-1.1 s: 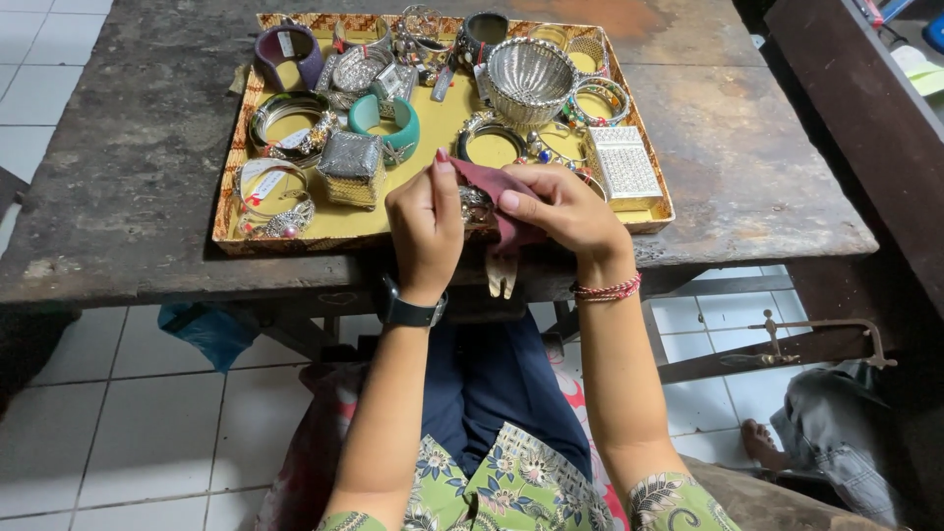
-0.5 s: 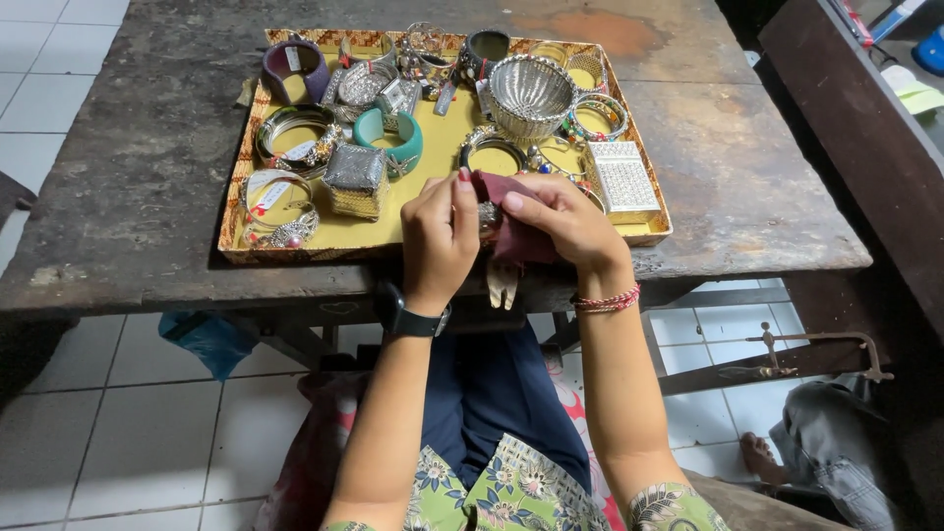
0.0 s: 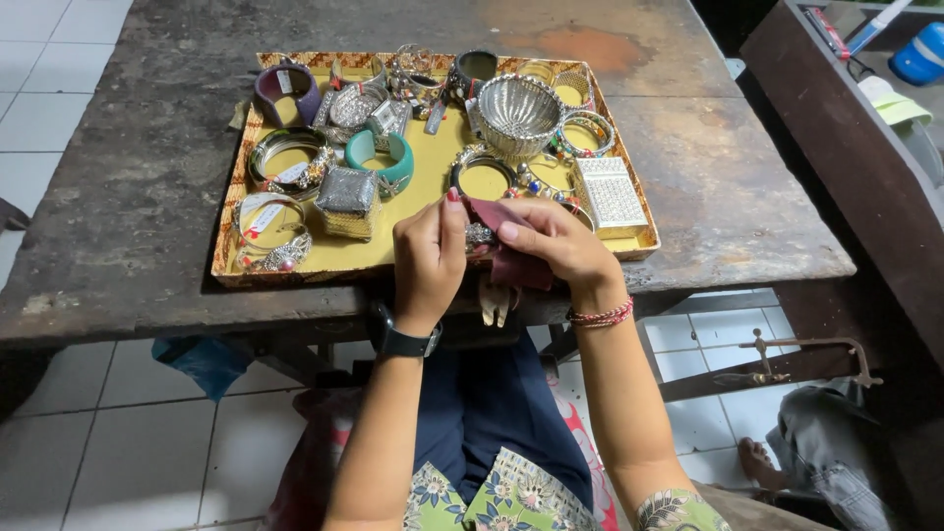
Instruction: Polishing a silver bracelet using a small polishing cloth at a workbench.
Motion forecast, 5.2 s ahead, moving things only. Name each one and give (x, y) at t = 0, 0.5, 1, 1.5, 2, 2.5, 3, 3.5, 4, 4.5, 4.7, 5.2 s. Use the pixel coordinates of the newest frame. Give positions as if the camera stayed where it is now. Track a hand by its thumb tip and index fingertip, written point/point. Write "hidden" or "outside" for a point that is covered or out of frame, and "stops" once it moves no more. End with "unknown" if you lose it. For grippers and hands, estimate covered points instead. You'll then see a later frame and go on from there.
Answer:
ornate silver bracelet: (479, 237) (498, 228) (496, 158) hidden hidden hidden (474, 181) (475, 186) (484, 170) (479, 160) (478, 162) (477, 169)
maroon polishing cloth: (512, 246) (518, 237) (536, 165) (509, 166) (515, 179) (506, 172) (510, 180) (516, 175) (519, 159) (503, 144) stops
left hand: (450, 199)/(461, 237) (487, 198)/(492, 225) (510, 137)/(507, 152) (490, 159)/(503, 167) (494, 177)/(512, 188) (490, 158)/(502, 180) (497, 181)/(482, 207) (496, 185)/(501, 211) (489, 166)/(496, 202) (487, 160)/(486, 196) (490, 160)/(487, 196) (492, 167)/(491, 195)
right hand: (498, 222)/(491, 244) (517, 199)/(509, 234) (499, 120)/(502, 172) (489, 140)/(504, 180) (490, 158)/(502, 199) (495, 164)/(495, 194) (496, 163)/(508, 193) (501, 157)/(509, 196) (517, 141)/(513, 187) (494, 126)/(511, 160) (495, 120)/(503, 169) (492, 122)/(498, 179)

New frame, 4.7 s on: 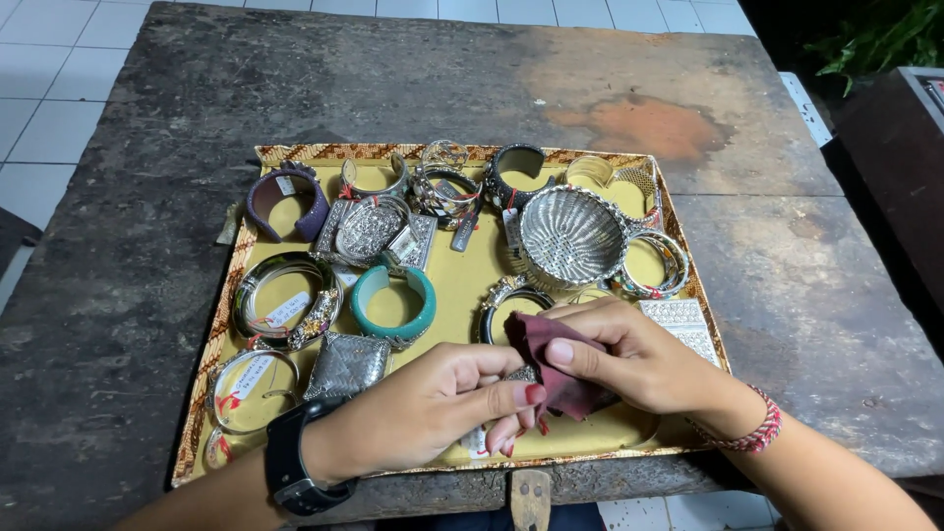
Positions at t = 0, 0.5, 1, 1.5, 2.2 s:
ornate silver bracelet: (521, 378) (519, 384) (523, 357) (503, 321) (484, 369)
maroon polishing cloth: (559, 367) (567, 373) (573, 271) (598, 322) (550, 371)
left hand: (538, 390)/(530, 423) (540, 397)/(535, 420) (522, 379)/(539, 365) (484, 316)/(504, 327) (523, 377)/(518, 399)
right hand: (552, 356)/(554, 390) (547, 357)/(548, 409) (579, 279)/(548, 256) (591, 322)/(576, 303) (553, 376)/(556, 386)

